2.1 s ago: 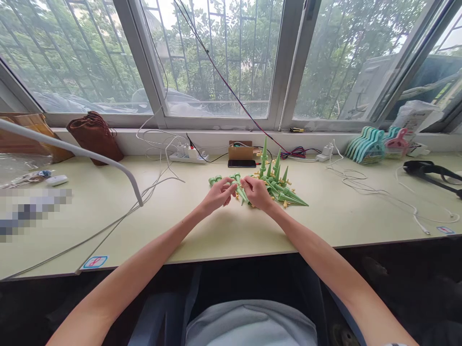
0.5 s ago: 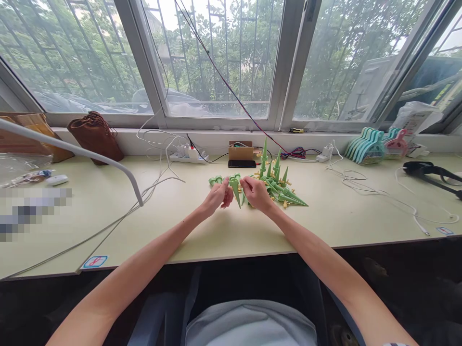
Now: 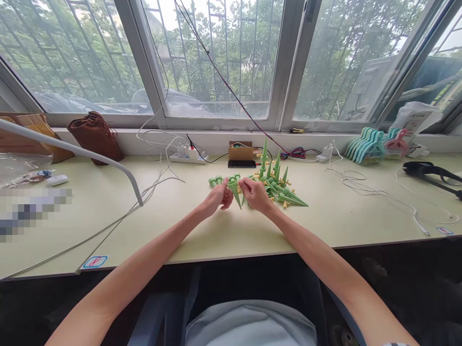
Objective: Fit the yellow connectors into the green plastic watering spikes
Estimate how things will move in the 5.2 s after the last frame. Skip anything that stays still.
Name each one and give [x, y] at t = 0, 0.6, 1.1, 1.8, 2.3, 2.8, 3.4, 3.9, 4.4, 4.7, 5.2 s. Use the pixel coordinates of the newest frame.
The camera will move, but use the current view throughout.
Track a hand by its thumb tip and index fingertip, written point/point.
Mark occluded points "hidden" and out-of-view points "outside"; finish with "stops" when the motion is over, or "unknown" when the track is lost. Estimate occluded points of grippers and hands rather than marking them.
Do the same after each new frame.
left hand: [230, 176]/[229, 201] [232, 177]/[239, 203] [235, 178]/[239, 199] [242, 190]/[235, 194] [242, 192]/[235, 192] [243, 193]/[237, 191] stops

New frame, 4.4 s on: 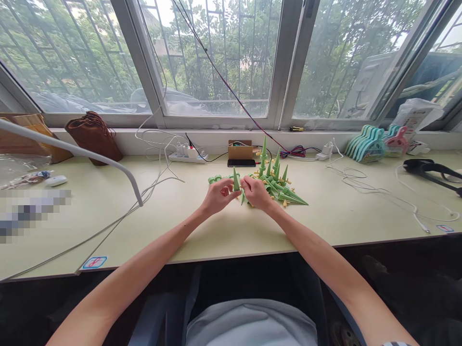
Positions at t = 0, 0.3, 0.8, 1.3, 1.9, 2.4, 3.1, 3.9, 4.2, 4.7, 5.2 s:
green plastic watering spike: [236, 182] [236, 182] [236, 186] [235, 187] [237, 186] [239, 192] [237, 182] [236, 189] [236, 194] [235, 184] [236, 186]
left hand: [242, 192]/[238, 188] [242, 192]/[238, 189] [240, 191]/[239, 189] [239, 190]/[239, 188] [237, 178]/[233, 195] [240, 187]/[235, 192] [241, 189]/[234, 185] [238, 186]/[239, 202] [238, 187]/[234, 199] [240, 191]/[233, 196] [241, 191]/[237, 194]

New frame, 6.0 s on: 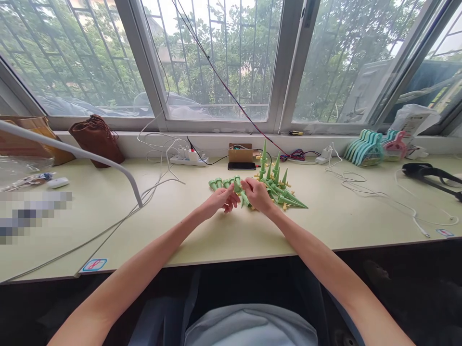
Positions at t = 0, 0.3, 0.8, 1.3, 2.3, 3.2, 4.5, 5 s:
green plastic watering spike: [238, 187] [238, 190] [240, 197] [237, 190] [237, 192] [238, 190] [241, 197] [239, 192]
left hand: [237, 182]/[238, 202] [237, 185]/[239, 200] [241, 193]/[233, 199] [241, 195]/[239, 191] [237, 187]/[238, 196] [240, 194]/[239, 195] [242, 193]/[237, 197] [239, 195]/[241, 195]

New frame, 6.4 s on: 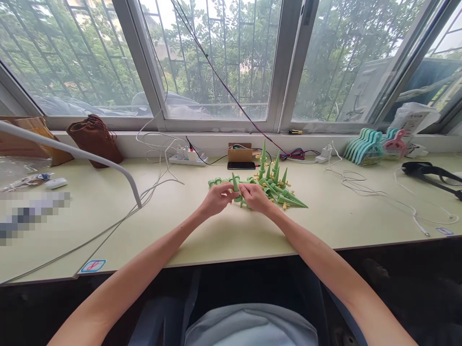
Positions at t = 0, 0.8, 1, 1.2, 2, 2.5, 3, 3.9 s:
green plastic watering spike: [236, 185] [235, 185] [234, 184] [234, 184] [234, 192] [233, 193] [232, 195] [223, 182]
left hand: [241, 193]/[236, 197] [242, 192]/[234, 201] [241, 192]/[235, 202] [241, 190]/[237, 198] [237, 186]/[234, 201] [238, 187]/[235, 201] [240, 189]/[236, 200] [228, 179]/[225, 188]
right hand: [239, 185]/[247, 196] [239, 186]/[248, 196] [239, 187]/[247, 196] [237, 187]/[247, 196] [231, 200]/[242, 205] [234, 201]/[241, 205] [232, 201]/[240, 205] [238, 206]/[238, 205]

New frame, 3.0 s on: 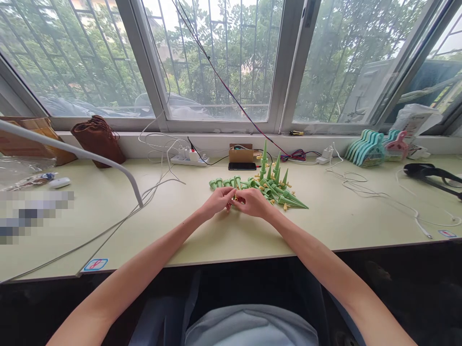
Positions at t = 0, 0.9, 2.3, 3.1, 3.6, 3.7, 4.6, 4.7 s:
green plastic watering spike: [233, 195] [224, 183] [226, 193] [227, 193] [227, 193] [227, 193] [229, 197] [230, 197]
left hand: [241, 190]/[237, 201] [229, 180]/[226, 188] [231, 191]/[227, 193] [229, 192]/[227, 195] [230, 191]/[228, 195] [231, 191]/[228, 195] [238, 189]/[234, 194] [238, 189]/[234, 194]
right hand: [233, 201]/[241, 205] [239, 206]/[239, 206] [244, 191]/[241, 189] [237, 201]/[236, 200] [237, 200]/[237, 202] [239, 198]/[239, 201] [238, 190]/[239, 192] [238, 190]/[239, 192]

